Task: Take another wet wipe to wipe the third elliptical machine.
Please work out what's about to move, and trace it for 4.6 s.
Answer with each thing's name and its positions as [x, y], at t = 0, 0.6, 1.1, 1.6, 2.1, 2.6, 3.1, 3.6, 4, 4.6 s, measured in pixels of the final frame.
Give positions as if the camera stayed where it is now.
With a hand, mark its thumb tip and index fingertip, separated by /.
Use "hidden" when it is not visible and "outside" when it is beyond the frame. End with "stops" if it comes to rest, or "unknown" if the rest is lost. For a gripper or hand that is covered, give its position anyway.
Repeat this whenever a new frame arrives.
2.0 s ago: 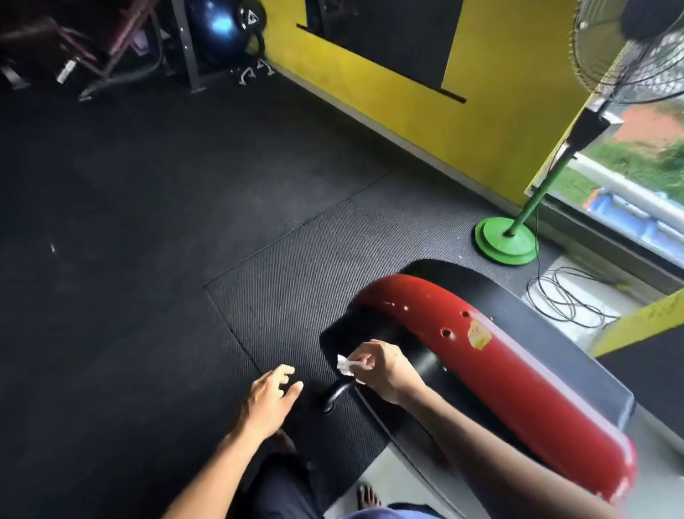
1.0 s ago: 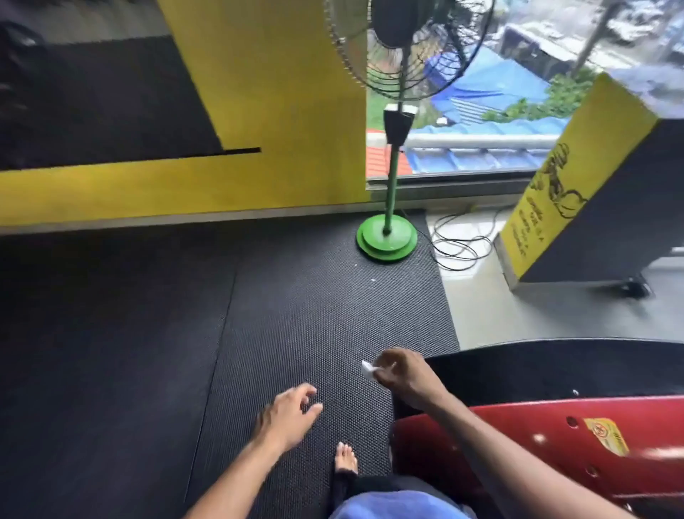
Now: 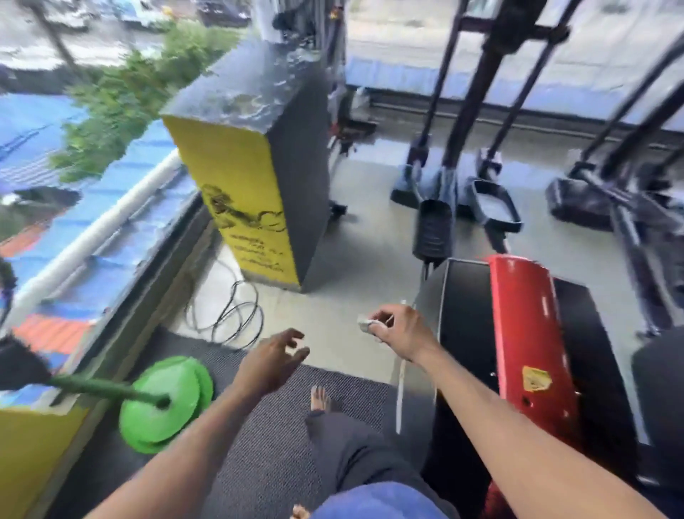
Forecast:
small white wet wipe: [368, 324] [454, 129] [477, 29] outside outside outside outside outside outside outside
left hand: [309, 350]/[304, 339] [405, 116]/[403, 111] outside outside outside outside outside outside outside outside
right hand: [364, 327]/[369, 325] [452, 126]/[457, 130] [477, 27]/[481, 28] outside outside outside outside outside outside outside

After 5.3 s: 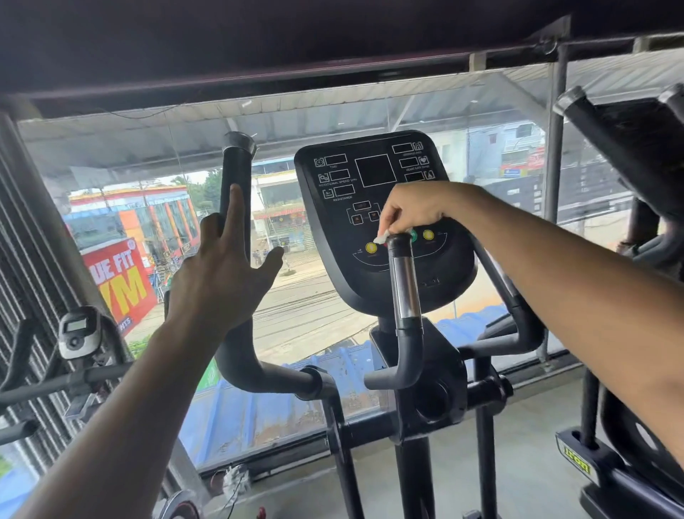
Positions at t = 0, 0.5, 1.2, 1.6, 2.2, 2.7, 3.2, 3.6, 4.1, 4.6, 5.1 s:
small white wet wipe: [383, 238] [415, 258] [419, 273] [384, 271] [385, 269] [427, 305] [401, 235] [418, 244] [385, 246] [398, 312] [429, 319]
right hand: [391, 237]/[383, 241] [419, 270]/[413, 262] [418, 272]/[406, 267] [405, 278]/[389, 276] [432, 226]/[376, 256] [421, 318]/[406, 305] [405, 250]/[388, 250] [414, 253]/[404, 257] [401, 239]/[399, 249] [411, 298]/[408, 308] [424, 321]/[419, 322]

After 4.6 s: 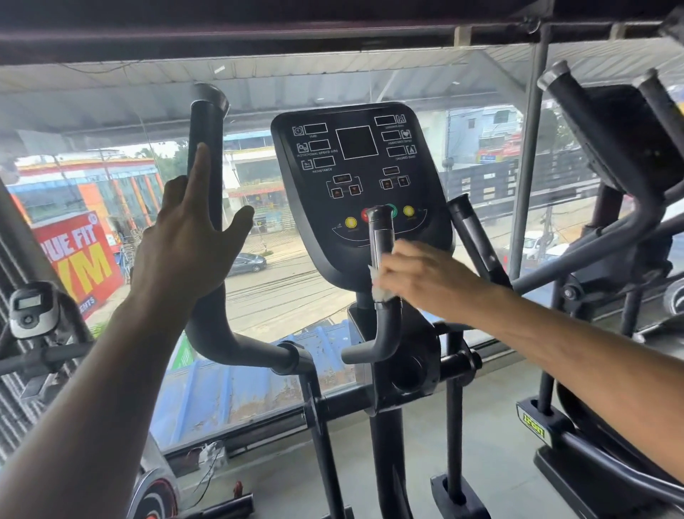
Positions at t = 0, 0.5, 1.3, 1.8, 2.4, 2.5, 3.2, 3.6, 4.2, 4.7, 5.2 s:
small white wet wipe: [378, 285] [409, 293] [372, 315] [405, 332] [398, 333] [398, 346] [406, 330] [381, 366] [382, 366] [406, 330] [399, 351]
left hand: [249, 207]/[201, 140] [245, 206]/[198, 141] [243, 208]/[198, 141] [377, 293]/[390, 235] [392, 280]/[409, 239] stops
right hand: [392, 271]/[388, 281] [403, 295]/[398, 295] [390, 307]/[371, 309] [405, 335]/[400, 325] [407, 341]/[403, 326] [405, 345]/[397, 329] [406, 329]/[405, 318] [379, 353]/[376, 356] [385, 354]/[380, 351] [405, 318]/[404, 315] [402, 335]/[397, 325]

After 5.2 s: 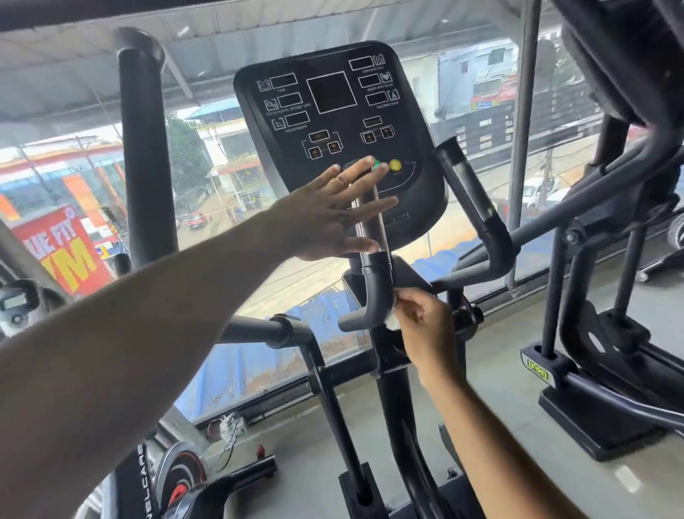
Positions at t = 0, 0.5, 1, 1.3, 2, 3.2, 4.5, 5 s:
small white wet wipe: [392, 315] [382, 327] [404, 330] [348, 303] [343, 287] [342, 325] [340, 328] [361, 328]
left hand: [377, 242]/[391, 192] [376, 238]/[389, 188] [334, 298]/[347, 247] [246, 271]/[252, 214] [163, 233]/[163, 140] [173, 216]/[183, 162] [179, 239]/[162, 144] [173, 232]/[155, 145]
right hand: [393, 298]/[388, 289] [380, 313]/[373, 307] [414, 327]/[400, 318] [364, 300]/[348, 299] [383, 290]/[364, 309] [352, 304]/[349, 309] [346, 310]/[345, 309] [363, 310]/[357, 314]

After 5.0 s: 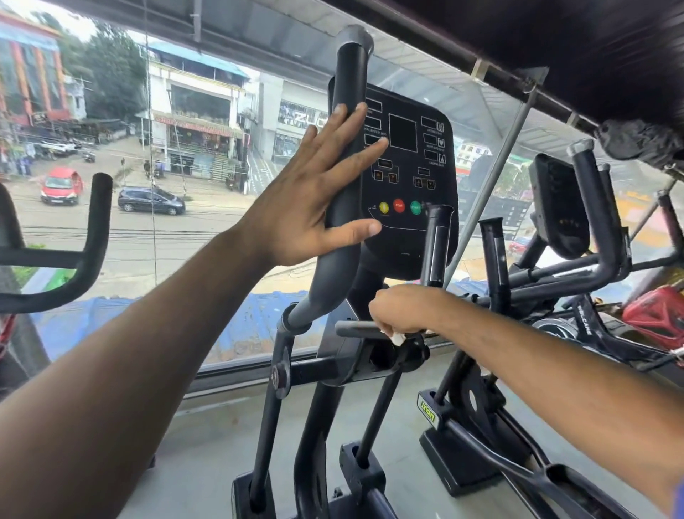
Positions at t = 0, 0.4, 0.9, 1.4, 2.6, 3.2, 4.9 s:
small white wet wipe: [397, 338] [350, 330] [362, 336] [375, 342] [402, 332] [392, 318] hidden
left hand: [379, 216]/[376, 139] [368, 209]/[373, 143] [367, 209]/[373, 147] [374, 215]/[371, 158] [378, 210]/[368, 160] [365, 210]/[366, 161] [370, 208]/[361, 157]
right hand: [405, 324]/[394, 326] [362, 320]/[359, 323] [384, 325]/[366, 328] [381, 343]/[380, 342] [408, 326]/[403, 323] [397, 331]/[389, 323] unknown

